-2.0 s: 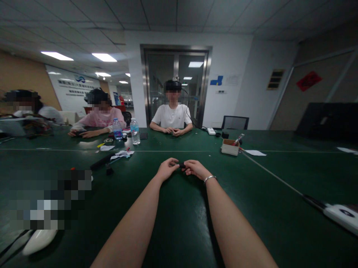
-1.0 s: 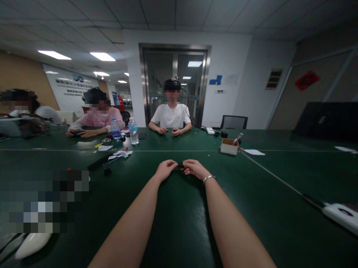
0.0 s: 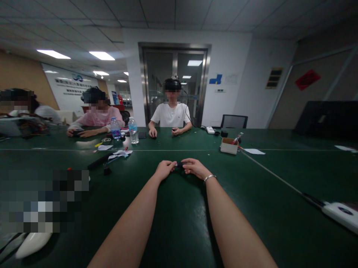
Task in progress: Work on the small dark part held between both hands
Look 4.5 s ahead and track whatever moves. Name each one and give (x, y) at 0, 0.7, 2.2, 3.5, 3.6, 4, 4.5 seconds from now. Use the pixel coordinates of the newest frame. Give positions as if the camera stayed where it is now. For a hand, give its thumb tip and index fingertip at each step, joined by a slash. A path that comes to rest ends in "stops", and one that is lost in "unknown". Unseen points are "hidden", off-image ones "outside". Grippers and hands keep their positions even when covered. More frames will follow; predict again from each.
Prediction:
left hand: (177, 162)/(176, 168) (176, 160)/(175, 168) (178, 164)/(177, 162) stops

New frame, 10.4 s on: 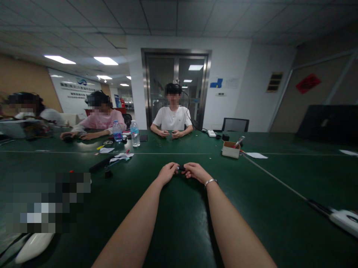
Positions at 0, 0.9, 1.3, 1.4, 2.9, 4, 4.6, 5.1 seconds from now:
right hand: (184, 166)/(183, 168) (183, 166)/(183, 168) (183, 166)/(183, 168) (183, 166)/(183, 168) (183, 170)/(184, 162) (182, 169)/(183, 161) (183, 166)/(182, 164) (183, 168)/(185, 159)

